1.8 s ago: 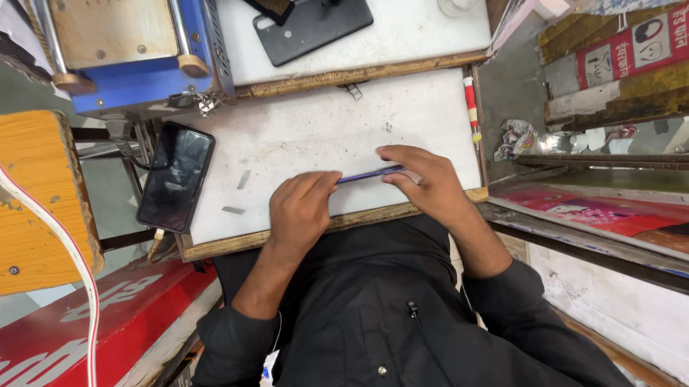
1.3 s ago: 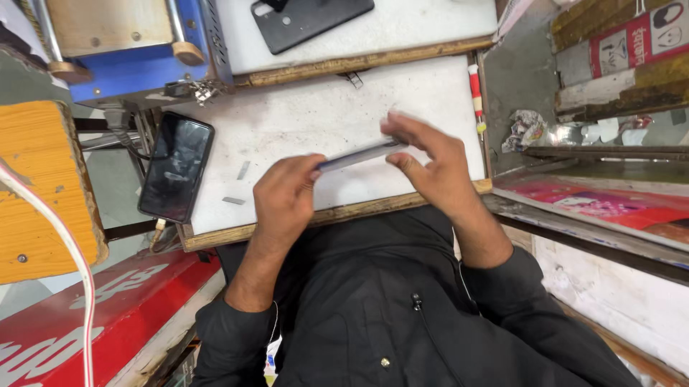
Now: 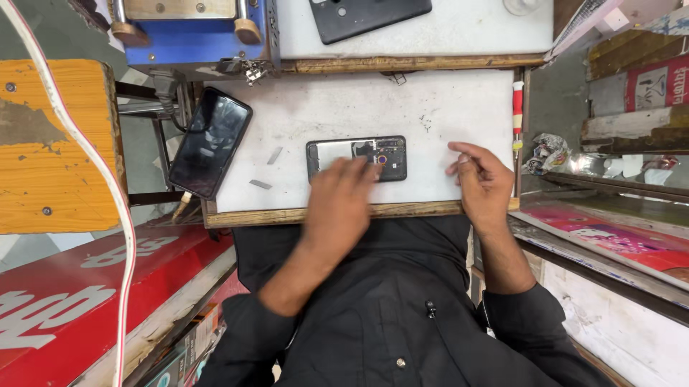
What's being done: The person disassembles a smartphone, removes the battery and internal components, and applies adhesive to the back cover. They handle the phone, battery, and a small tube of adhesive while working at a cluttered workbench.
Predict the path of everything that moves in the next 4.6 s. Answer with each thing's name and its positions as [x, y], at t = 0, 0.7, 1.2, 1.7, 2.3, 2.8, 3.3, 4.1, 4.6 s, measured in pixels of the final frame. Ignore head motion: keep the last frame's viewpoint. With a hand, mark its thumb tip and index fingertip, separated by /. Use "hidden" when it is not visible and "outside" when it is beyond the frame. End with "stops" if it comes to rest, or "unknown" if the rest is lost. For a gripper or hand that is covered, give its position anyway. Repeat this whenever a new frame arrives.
red and white screwdriver: [518, 113] [518, 113] [518, 113] [518, 113] [517, 113] [517, 115] [419, 210] [372, 92] [385, 122]
left hand: [358, 190]/[368, 168] [279, 165]/[270, 152] [249, 90]/[240, 89] [291, 138]/[282, 130] [354, 195]/[349, 159] [355, 195]/[349, 159] [400, 219]/[396, 182] [378, 92]/[369, 87] [390, 124]/[385, 118]
right hand: [463, 156]/[455, 144] [457, 163]/[449, 154] [480, 159]/[474, 144] [513, 131]/[526, 120] [509, 133]/[522, 114] [508, 116]/[523, 98] [427, 213]/[427, 216] [451, 156]/[457, 135] [444, 154]/[451, 132]

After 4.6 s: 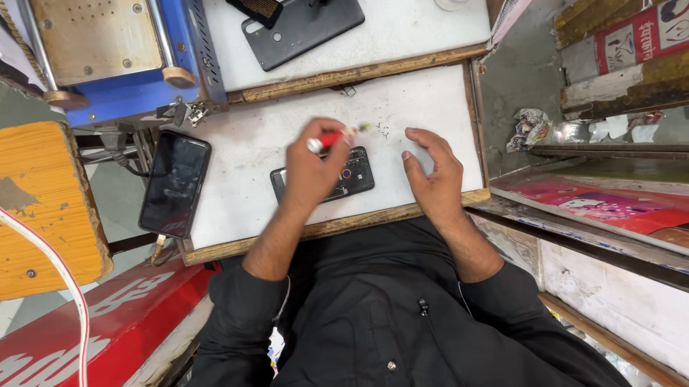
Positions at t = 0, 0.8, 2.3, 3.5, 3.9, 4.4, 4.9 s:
red and white screwdriver: [336, 138] [340, 170] [249, 204] [238, 192] [243, 184] [242, 187] [334, 177]
left hand: [347, 136]/[342, 131] [351, 174]/[332, 148] [263, 198]/[234, 195] [258, 186]/[218, 181] [262, 179]/[226, 173] [261, 183]/[222, 176] [350, 181]/[319, 155]
right hand: [408, 156]/[411, 134] [392, 170]/[396, 163] [398, 164]/[396, 149] [401, 160]/[397, 148] [402, 159]/[398, 148] [401, 160]/[399, 148] [379, 194]/[380, 180]

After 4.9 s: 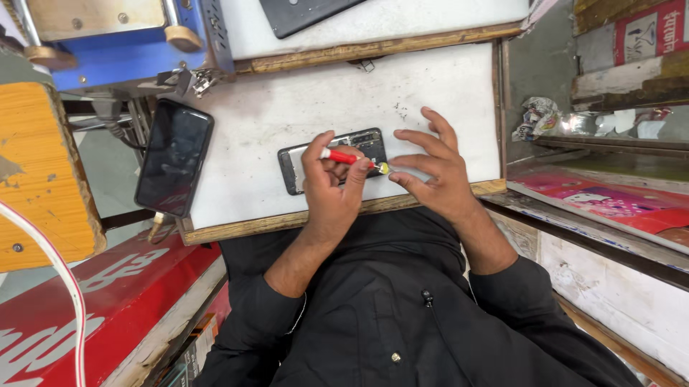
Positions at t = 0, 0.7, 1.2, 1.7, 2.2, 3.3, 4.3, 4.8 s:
red and white screwdriver: [351, 159] [371, 165] [388, 170] [351, 168] [259, 163] [261, 160] hidden hidden
left hand: [364, 164]/[333, 134] [386, 168]/[359, 143] [402, 173]/[384, 160] [364, 165]/[346, 155] [277, 156]/[244, 149] [277, 154]/[245, 147] [293, 156]/[290, 144] [296, 152]/[299, 130]
right hand: [392, 179]/[395, 165] [399, 169]/[405, 165] [402, 168]/[406, 166] [397, 170]/[410, 133] [412, 150]/[413, 134] stops

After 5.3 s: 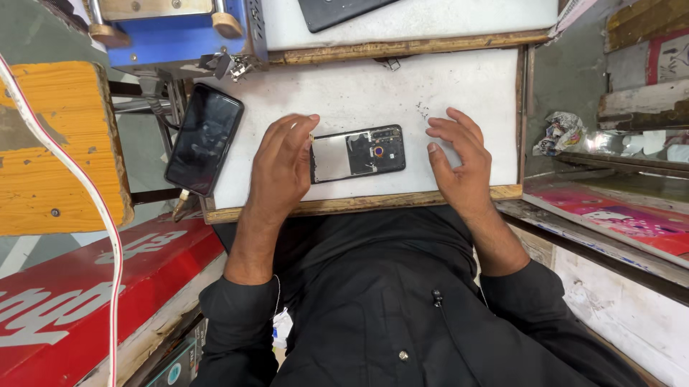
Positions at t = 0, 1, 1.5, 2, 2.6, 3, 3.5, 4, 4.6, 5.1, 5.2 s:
red and white screwdriver: hidden [299, 135] [299, 133] [299, 130] [303, 134] [305, 136] [303, 135] [309, 140] [296, 158] [311, 171] [314, 173]
left hand: [313, 138]/[317, 118] [312, 135]/[298, 115] [309, 140]/[312, 115] [305, 134]/[304, 108] [306, 139]/[314, 112] [308, 136]/[312, 113] [305, 134]/[308, 112] [312, 141]/[316, 119] [302, 168]/[268, 127] [322, 181]/[290, 147] [326, 180]/[293, 151]
right hand: [433, 148]/[431, 134] [421, 154]/[413, 145] [426, 150]/[417, 143] [431, 145]/[424, 140] [431, 148]/[424, 142] [357, 193]/[344, 183] [341, 195]/[329, 184] [344, 196]/[332, 187] [363, 182]/[356, 170] [350, 183]/[353, 171] [350, 182]/[352, 172]

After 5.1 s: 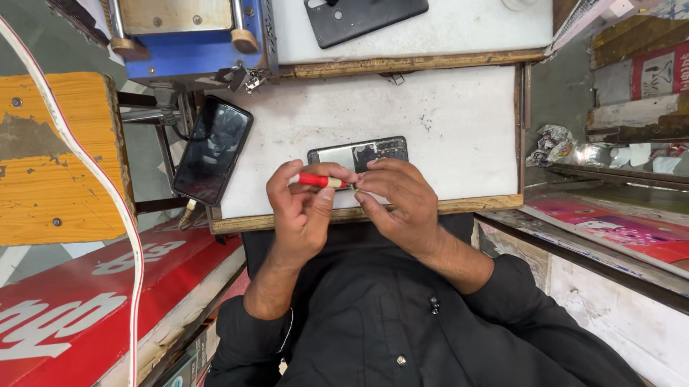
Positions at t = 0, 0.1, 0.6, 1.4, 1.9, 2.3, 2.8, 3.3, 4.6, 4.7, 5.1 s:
red and white screwdriver: [322, 181] [324, 182] [311, 176] [308, 185] [321, 196] [321, 197] [320, 197] [322, 200] [301, 177] [302, 177] hidden
left hand: [331, 190]/[302, 157] [335, 190]/[306, 162] [323, 181]/[285, 145] [323, 187]/[280, 156] [338, 197]/[298, 179] [338, 199]/[298, 182] [337, 198]/[297, 180] [339, 196]/[305, 186] [315, 173]/[289, 162] [316, 173]/[290, 162] [319, 187]/[336, 174]
right hand: [358, 193]/[361, 182] [358, 192]/[360, 182] [373, 185]/[372, 180] [363, 192]/[364, 187] [363, 193]/[365, 186] [364, 192]/[364, 186] [362, 192]/[363, 186] [352, 196]/[357, 170] [351, 179]/[338, 163] stops

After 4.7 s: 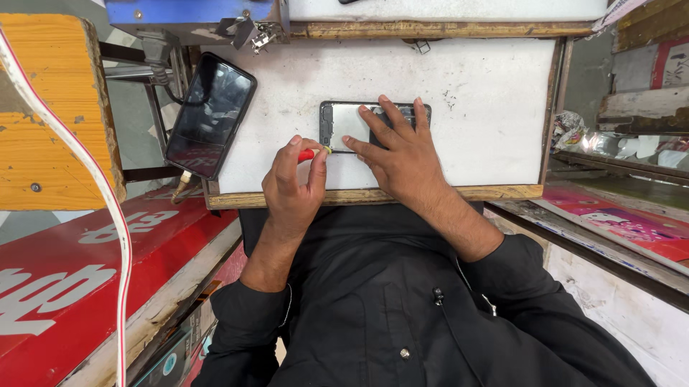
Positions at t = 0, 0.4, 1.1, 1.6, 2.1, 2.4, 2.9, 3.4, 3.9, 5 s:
red and white screwdriver: [309, 155] hidden hidden hidden hidden [279, 145] [275, 146] [302, 161] [348, 175] [342, 171]
left hand: [324, 151]/[297, 138] [326, 167]/[347, 155] [329, 162]/[346, 141] [325, 166]/[347, 152] [337, 156]/[337, 136] [290, 147]/[256, 120] [284, 150]/[246, 123] [314, 164]/[274, 140] [359, 176]/[333, 156] [352, 167]/[332, 164]
right hand: [359, 158]/[346, 142] [363, 157]/[347, 141] [404, 159]/[426, 117] [406, 156]/[421, 123] [410, 154]/[424, 122] [469, 118]/[473, 103] [468, 109]/[471, 110] [377, 170]/[378, 166] [375, 175]/[378, 168] [370, 183]/[378, 158]

